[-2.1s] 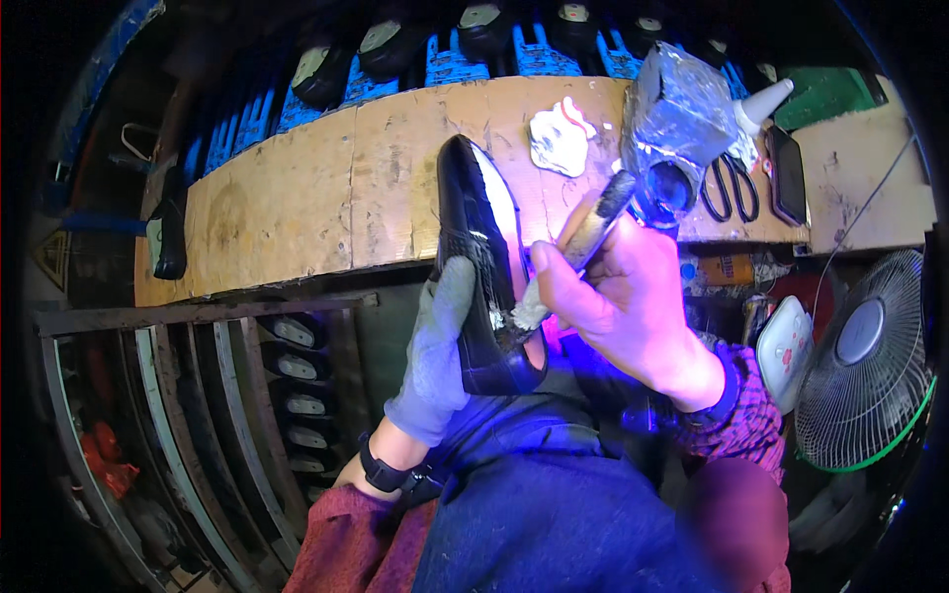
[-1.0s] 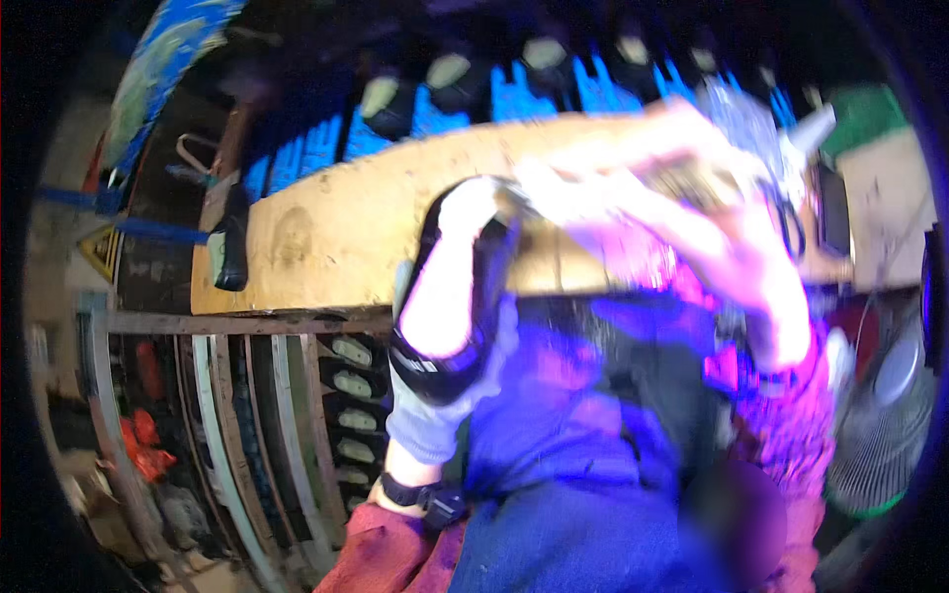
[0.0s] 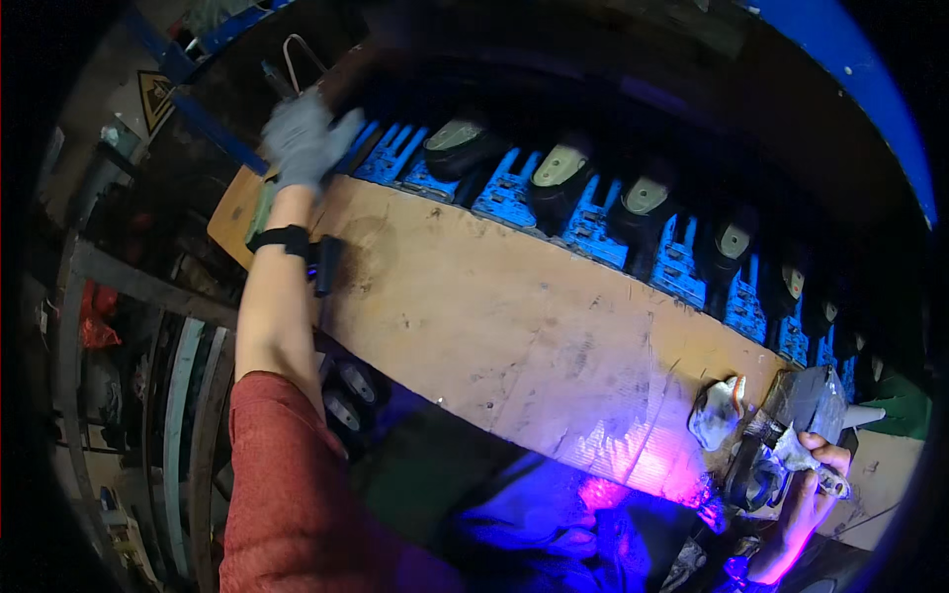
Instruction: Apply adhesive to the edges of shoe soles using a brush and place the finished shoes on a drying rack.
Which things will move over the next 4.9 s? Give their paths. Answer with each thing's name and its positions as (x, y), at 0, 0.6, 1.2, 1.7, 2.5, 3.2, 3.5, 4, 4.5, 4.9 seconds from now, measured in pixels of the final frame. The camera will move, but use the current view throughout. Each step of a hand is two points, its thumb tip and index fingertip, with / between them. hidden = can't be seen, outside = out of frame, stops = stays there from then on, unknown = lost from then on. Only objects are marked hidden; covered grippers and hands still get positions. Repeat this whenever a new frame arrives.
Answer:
glue brush: (805, 461) (777, 494) (778, 496) (751, 515) (698, 438) outside outside outside outside (705, 557)
black shoe: (270, 208) (472, 290) (640, 400) (597, 553) (579, 533) (609, 575) (616, 584) (614, 577) (606, 553) (611, 537)
left hand: (356, 127)/(315, 116) (439, 306)/(399, 232) (602, 356)/(530, 213) (572, 553)/(584, 494) (552, 581)/(573, 524) (584, 542)/(602, 520) (587, 519)/(618, 503) outside/(610, 509) (581, 590)/(619, 515) (590, 557)/(624, 498)
right hand: (811, 480)/(814, 454) (774, 490)/(781, 484) (773, 496)/(779, 487) (762, 508)/(757, 507) (702, 419)/(696, 426) outside outside (788, 590)/(789, 580) outside/(700, 586) (693, 549)/(701, 541)

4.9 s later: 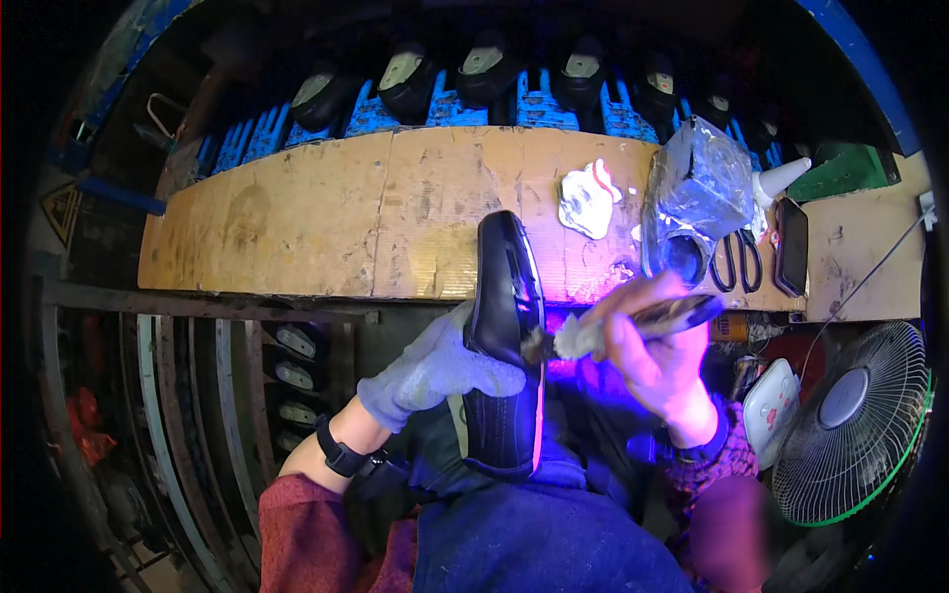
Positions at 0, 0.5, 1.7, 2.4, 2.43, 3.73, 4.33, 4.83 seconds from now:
glue brush: (623, 326) (716, 259) (593, 226) (521, 434) (533, 446) (729, 239) (756, 276) (698, 206)
black shoe: (504, 344) (485, 333) (515, 314) (488, 226) (486, 225) (270, 105) (276, 108) (281, 109)
left hand: (510, 385)/(527, 317) (431, 332)/(502, 316) (484, 314)/(521, 302) (473, 327)/(498, 296) (473, 331)/(492, 297) (288, 95)/(254, 88) (279, 83)/(258, 83) (383, 208)/(353, 192)
right hand: (596, 318)/(606, 310) (713, 252)/(721, 257) (570, 221)/(595, 231) (533, 463)/(527, 409) (534, 467)/(516, 408) (754, 252)/(744, 231) (769, 258)/(766, 260) (694, 202)/(709, 212)

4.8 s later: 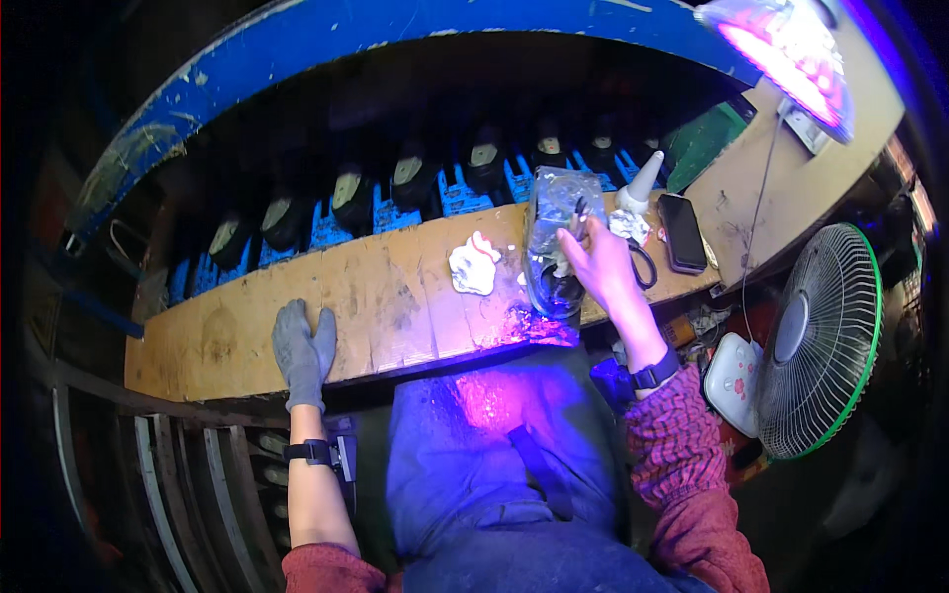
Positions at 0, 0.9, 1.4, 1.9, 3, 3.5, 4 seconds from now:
bunch of four black shoes: (274, 474) (274, 474) (274, 474) (274, 474) (274, 474) (310, 489) (287, 495)
left hand: (325, 314)/(299, 305) (323, 314)/(303, 309) (325, 313)/(301, 306) (321, 314)/(299, 305) (304, 456)/(295, 451) (333, 531)/(327, 530) (327, 545)/(328, 542)
right hand: (559, 236)/(579, 238) (880, 357)/(921, 235) unknown

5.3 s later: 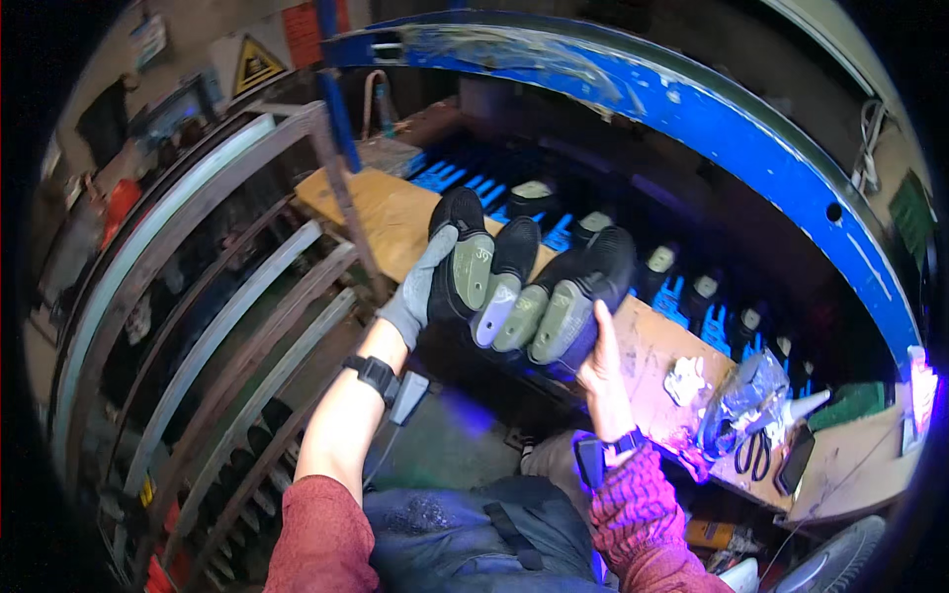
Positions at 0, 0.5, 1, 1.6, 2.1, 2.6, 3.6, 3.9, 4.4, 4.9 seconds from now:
bunch of four black shoes: (526, 294) (520, 286) (421, 252) stops
bunch of four black shoes: (279, 476) (279, 476) (279, 476) (279, 476) (285, 476) (297, 488) (560, 317) (635, 320) stops
bunch of four black shoes: (224, 549) (224, 549) (224, 549) (224, 549) (224, 549) (224, 549) (224, 549) (224, 549) (224, 549) (231, 529)
left hand: (446, 231)/(476, 234) (472, 288)/(446, 251) (441, 365)/(435, 337) (265, 514)/(257, 508) (279, 492)/(269, 486) (279, 515)/(281, 499) (506, 272)/(492, 288) (402, 421)/(389, 433) (243, 565)/(235, 573) (239, 547)/(234, 551)
right hand: (601, 305)/(573, 298) (586, 314)/(616, 299) (498, 246)/(533, 242) (357, 404)/(360, 403) (334, 427)/(339, 430) (341, 446)/(340, 453) (633, 361)/(621, 348) (623, 370)/(616, 374) (336, 491)/(334, 484) (262, 468)/(268, 472)

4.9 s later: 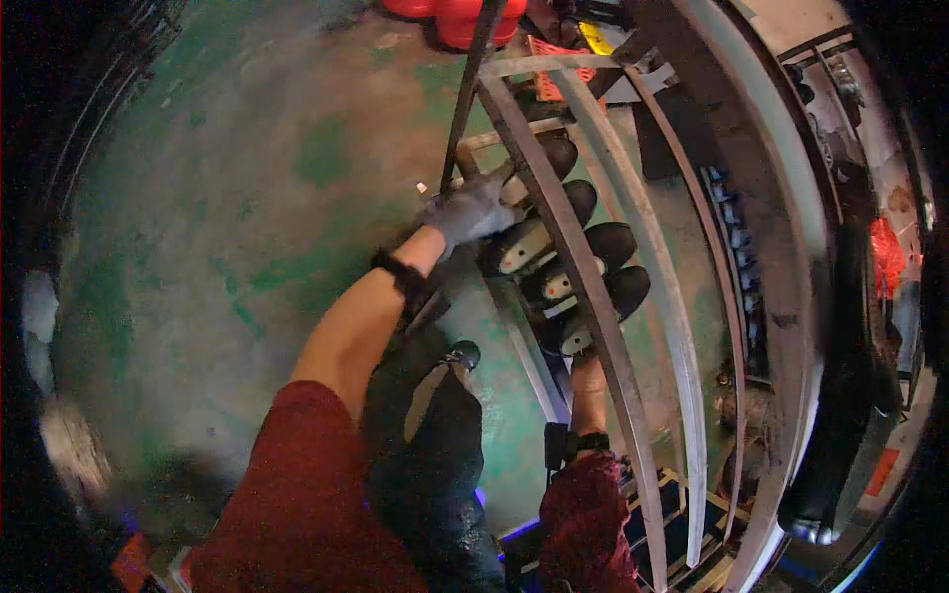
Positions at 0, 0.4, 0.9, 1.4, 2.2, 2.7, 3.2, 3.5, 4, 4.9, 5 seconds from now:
bunch of four black shoes: (564, 252) (550, 256) (528, 326) outside outside outside outside stops
black shoe: (845, 400) (845, 400) (845, 400) (845, 400) (845, 400) (845, 400) (845, 400) (845, 400) (845, 400) outside outside
left hand: (515, 213)/(505, 180) (512, 209)/(515, 208) (475, 296)/(504, 309) (471, 578)/(492, 554) outside outside unknown
right hand: (612, 339)/(597, 321) (645, 312)/(601, 266) (600, 387)/(576, 361) (552, 591)/(534, 569) outside outside outside outside unknown

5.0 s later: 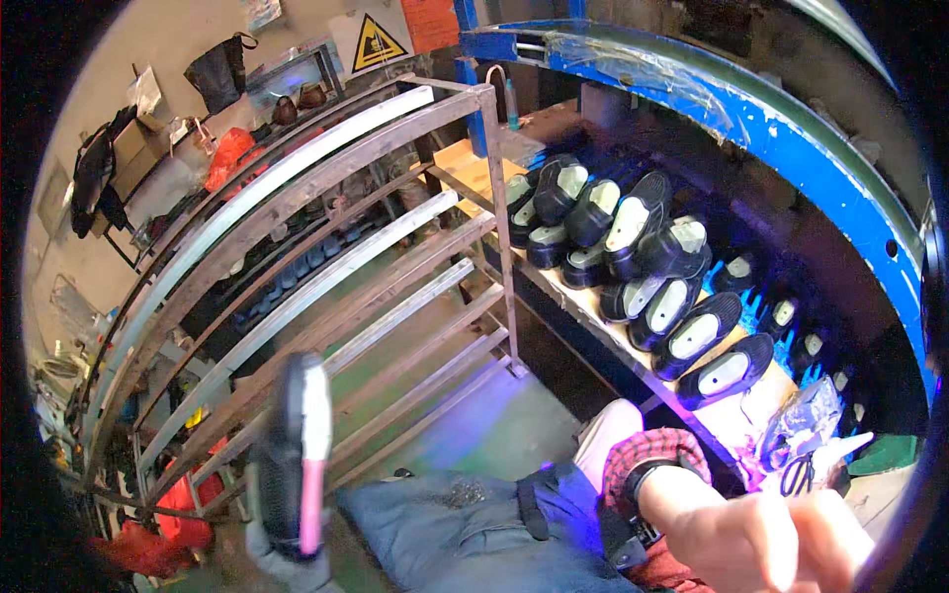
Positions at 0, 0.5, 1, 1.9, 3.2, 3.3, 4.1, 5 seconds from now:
black shoe: (297, 452) (564, 218) (529, 158) hidden hidden hidden (541, 164) (541, 164)
metal shoe rack: (319, 296) (319, 296) (319, 296) (239, 365) (149, 581) (149, 581) hidden hidden
left hand: (263, 520)/(255, 480) (515, 228)/(525, 202) (542, 139)/(524, 139) (235, 384)/(238, 411) (306, 584)/(297, 579) (312, 584)/(305, 579) (470, 443)/(481, 430) (572, 415)/(560, 407)

